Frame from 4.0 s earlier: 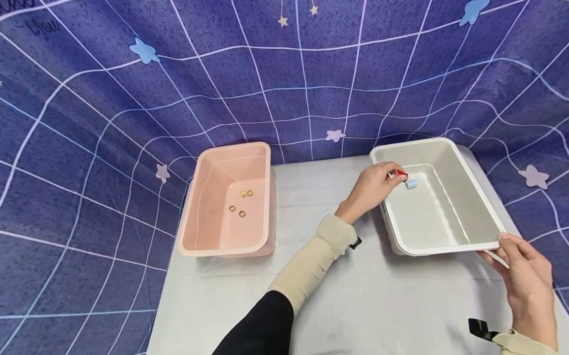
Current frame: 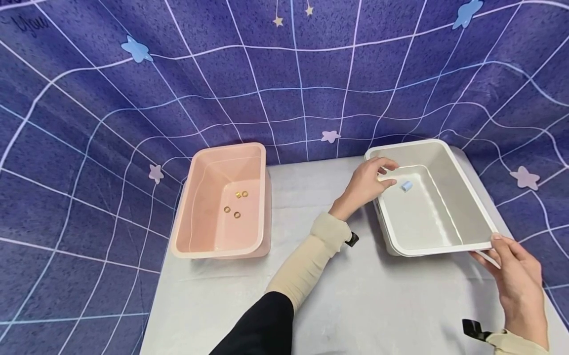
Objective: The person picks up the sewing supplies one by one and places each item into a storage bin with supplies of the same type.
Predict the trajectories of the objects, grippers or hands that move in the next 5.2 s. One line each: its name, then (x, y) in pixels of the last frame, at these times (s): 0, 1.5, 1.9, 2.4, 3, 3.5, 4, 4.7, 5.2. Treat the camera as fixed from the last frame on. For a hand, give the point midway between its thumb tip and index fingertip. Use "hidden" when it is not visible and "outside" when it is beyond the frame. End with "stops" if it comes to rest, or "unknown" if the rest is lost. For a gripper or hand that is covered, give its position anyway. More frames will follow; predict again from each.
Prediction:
left hand: (391, 173) (351, 202) (341, 209) (326, 216) (312, 230) (302, 245) (303, 251) (303, 254) (307, 258)

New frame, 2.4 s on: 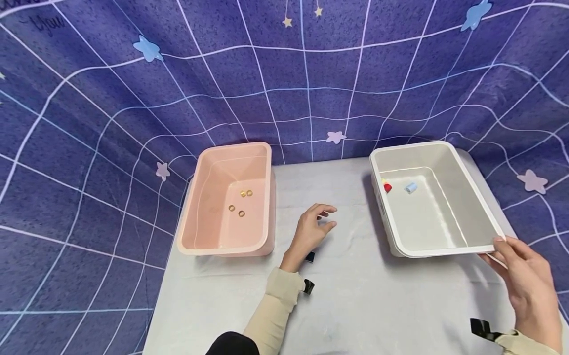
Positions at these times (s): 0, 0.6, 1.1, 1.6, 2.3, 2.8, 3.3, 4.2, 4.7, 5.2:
dark teal thread spool: (310, 256) (310, 256) (310, 256) (310, 256) (311, 257) (314, 260) (315, 260) (317, 255) (327, 245) (338, 232)
left hand: (331, 216) (317, 230) (306, 245) (307, 250) (307, 253) (311, 258) (312, 259) (317, 254) (324, 245) (335, 232)

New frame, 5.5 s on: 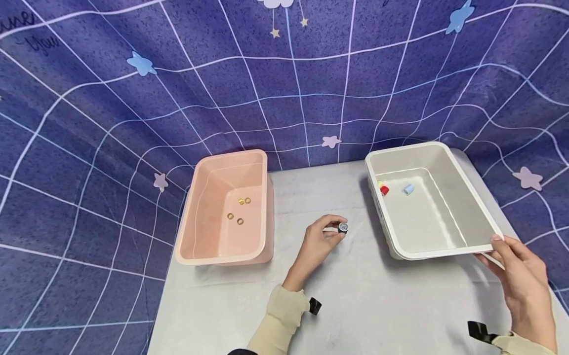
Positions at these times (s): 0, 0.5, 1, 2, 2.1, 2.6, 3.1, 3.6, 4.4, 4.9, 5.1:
dark teal thread spool: (342, 228) (354, 214) (365, 202) (395, 183) (397, 181) (406, 171) (413, 170) (419, 169) (408, 168) (405, 166) (393, 190)
left hand: (340, 229) (352, 214) (362, 202) (393, 181) (396, 179) (405, 170) (413, 169) (419, 169) (406, 167) (401, 165) (400, 165)

